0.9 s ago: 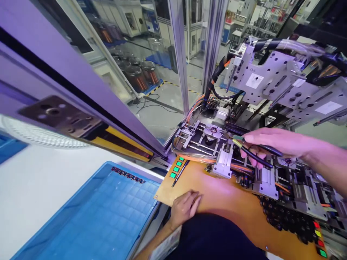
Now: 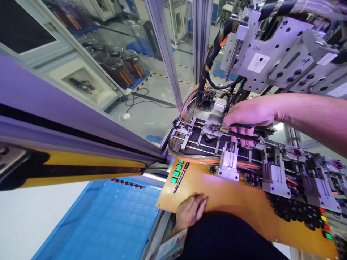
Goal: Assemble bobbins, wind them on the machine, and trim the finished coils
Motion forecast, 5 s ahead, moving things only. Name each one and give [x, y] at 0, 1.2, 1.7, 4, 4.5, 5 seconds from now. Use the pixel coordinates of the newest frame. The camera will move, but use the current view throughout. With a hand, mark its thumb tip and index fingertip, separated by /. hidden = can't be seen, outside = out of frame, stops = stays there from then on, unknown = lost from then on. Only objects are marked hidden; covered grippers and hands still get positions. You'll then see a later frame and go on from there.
green-handled cutting pliers: [237, 132] [290, 147] [289, 148] outside outside [298, 233]
right hand: [226, 130]/[229, 138] [275, 144]/[288, 156] [273, 142]/[287, 154] outside outside [309, 206]/[300, 212]

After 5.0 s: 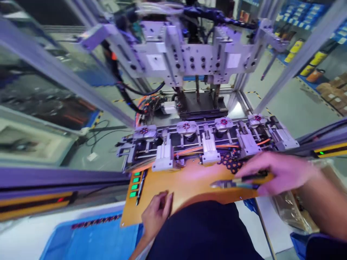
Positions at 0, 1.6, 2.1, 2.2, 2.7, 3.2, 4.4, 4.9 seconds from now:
green-handled cutting pliers: [239, 183] [208, 178] stops
black marker pen: [142, 186] [142, 186] [142, 186] [142, 186] hidden hidden [137, 188] [128, 198]
copper-wound coil: [144, 131] hidden [137, 189] [152, 194] [157, 190] [161, 186] stops
copper-wound coil: [186, 126] [186, 124] [174, 169] [175, 191] [170, 184] stops
copper-wound coil: [223, 121] [223, 121] [223, 121] [223, 121] [223, 121] [222, 120] [153, 207] [153, 207]
copper-wound coil: [258, 118] [258, 118] [258, 118] [258, 118] [257, 118] [257, 118] [172, 199] [172, 199]
right hand: [238, 159]/[240, 167] [184, 133]/[183, 129] [172, 177]/[172, 176] [171, 195]/[173, 194] [243, 144]/[240, 135] [256, 126]/[255, 121] [180, 206]/[173, 201] [159, 213]/[152, 204]

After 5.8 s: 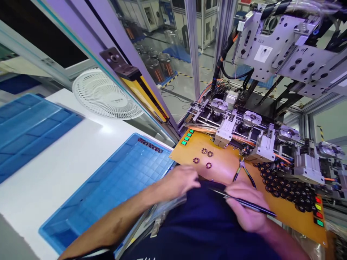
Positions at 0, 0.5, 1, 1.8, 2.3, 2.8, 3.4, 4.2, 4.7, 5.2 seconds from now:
black marker pen: [244, 203] [252, 201] [248, 195] [237, 192] [253, 201] [257, 199] [250, 192] [250, 189] [250, 190] [241, 190]
black marker cap: [198, 180] [200, 145] [190, 141] [192, 158] [196, 145] [198, 150] [201, 157] [199, 154] [182, 157] [183, 160]
copper-wound coil: [204, 151] [204, 151] [198, 148] [203, 171] [199, 147] stops
copper-wound coil: [210, 154] [210, 154] [210, 154] [210, 154] [210, 154] [210, 154] [212, 169] [210, 161] [206, 150] [206, 150]
left hand: [198, 184]/[190, 186] [202, 156]/[202, 150] [201, 152]/[193, 145] [200, 178]/[193, 162] [202, 151]/[198, 148] [210, 158]/[209, 152] [211, 176]/[202, 162] [210, 165]/[203, 159] [196, 166]/[187, 159] [197, 166]/[188, 163]
right hand: [227, 203]/[224, 201] [238, 194]/[237, 190] [234, 189]/[234, 186] [224, 188]/[221, 186] [237, 193]/[237, 191] [241, 192]/[241, 190] [235, 187]/[234, 184] [236, 185]/[235, 182] [238, 186]/[237, 183] [229, 186]/[227, 185]

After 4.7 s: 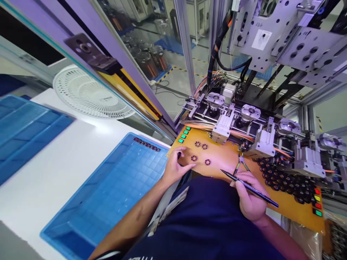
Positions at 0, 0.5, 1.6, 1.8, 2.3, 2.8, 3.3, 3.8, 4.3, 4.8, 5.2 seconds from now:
green-handled cutting pliers: [241, 163] [241, 163] [241, 163] [241, 163] [241, 163] [241, 163] [241, 163] [241, 163] [222, 159] [219, 157] [219, 157]
black marker pen: [250, 188] [241, 189] [245, 191] [252, 195] [248, 193] [246, 196] [256, 198] [251, 187] [257, 200] [292, 255] [295, 259]
black marker cap: [179, 155] [180, 158] [187, 155] [193, 167] [198, 160] [201, 167] [199, 165] hidden hidden hidden [258, 178]
copper-wound coil: [208, 162] [208, 162] [208, 162] [208, 162] [210, 167] [213, 181] [211, 177] [201, 156] stops
left hand: [194, 163]/[184, 157] [195, 163]/[185, 161] [196, 159]/[190, 157] [203, 168]/[196, 164] [211, 172]/[201, 164] [212, 188]/[203, 169] [213, 181]/[203, 169] [201, 160]/[198, 165] [230, 172]/[228, 174] [260, 183]/[261, 179] [264, 185]/[259, 183]
right hand: [237, 183]/[236, 181] [228, 184]/[226, 183] [232, 187]/[230, 186] [238, 188]/[238, 185] [235, 190]/[234, 188] [233, 192]/[231, 190] [242, 188]/[240, 185] [248, 184]/[245, 178] [250, 193]/[250, 186] [277, 237]/[291, 235] [280, 238]/[292, 232]

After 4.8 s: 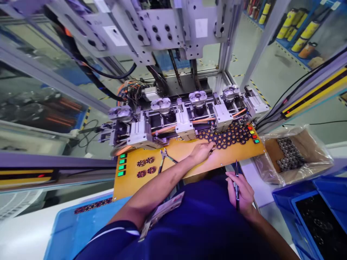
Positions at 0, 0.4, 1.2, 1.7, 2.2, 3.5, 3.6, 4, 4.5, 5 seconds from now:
black marker pen: [237, 186] [235, 188] [219, 186] [236, 186] [250, 191] [239, 186] [240, 186] [248, 186] [248, 186] [238, 185]
black marker cap: hidden [205, 150] [179, 172] hidden hidden [201, 164] [203, 163] [207, 160] [213, 156] [204, 165]
black empty bobbin: [213, 145] [209, 148] [189, 173] [191, 156] stops
black empty bobbin: hidden hidden hidden hidden [216, 147] [208, 160] [205, 155] [204, 155] stops
black empty bobbin: hidden hidden hidden hidden hidden hidden hidden [222, 148] [220, 156] [212, 166]
left hand: [214, 151]/[214, 147] [211, 152]/[209, 152] [189, 173]/[189, 175] [193, 158]/[197, 156] [215, 151]/[218, 153] [205, 163]/[206, 164] [202, 159]/[205, 160] [217, 152]/[221, 151] [218, 157]/[218, 159] [211, 168]/[211, 169]
right hand: [229, 181]/[228, 174] [226, 182]/[225, 172] [211, 184]/[207, 181] [227, 181]/[225, 178] [242, 185]/[239, 181] [228, 181]/[228, 178] [229, 181]/[228, 178] [238, 180]/[238, 176] [237, 180]/[238, 176] [226, 179]/[226, 175]

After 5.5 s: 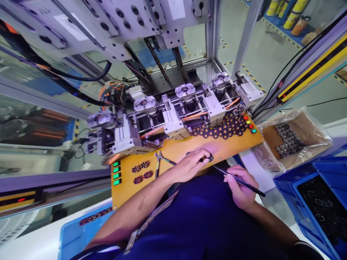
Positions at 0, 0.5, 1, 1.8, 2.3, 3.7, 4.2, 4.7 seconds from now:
black marker pen: [240, 181] [252, 179] [254, 179] [243, 184] [249, 186] [157, 211] [131, 211] [131, 198]
black marker cap: [201, 160] [209, 153] [215, 147] [206, 162] [210, 158] [140, 230] [110, 239] [106, 223]
black empty bobbin: [210, 157] hidden hidden [204, 148] [204, 148] [204, 148] hidden hidden
black empty bobbin: hidden [223, 135] [226, 147] [215, 166] [219, 158] [162, 194] hidden hidden
left hand: [207, 160]/[209, 160] [220, 142]/[223, 140] [222, 148]/[222, 151] [212, 164]/[212, 169] [216, 158]/[217, 160] [141, 237]/[148, 217] [118, 237]/[111, 227] [121, 215]/[117, 208]
right hand: [228, 176]/[227, 173] [241, 174]/[241, 170] [243, 174]/[243, 170] [230, 179]/[229, 175] [236, 180]/[236, 178] [141, 230]/[141, 230] [148, 196]/[137, 201] [143, 189]/[132, 193]

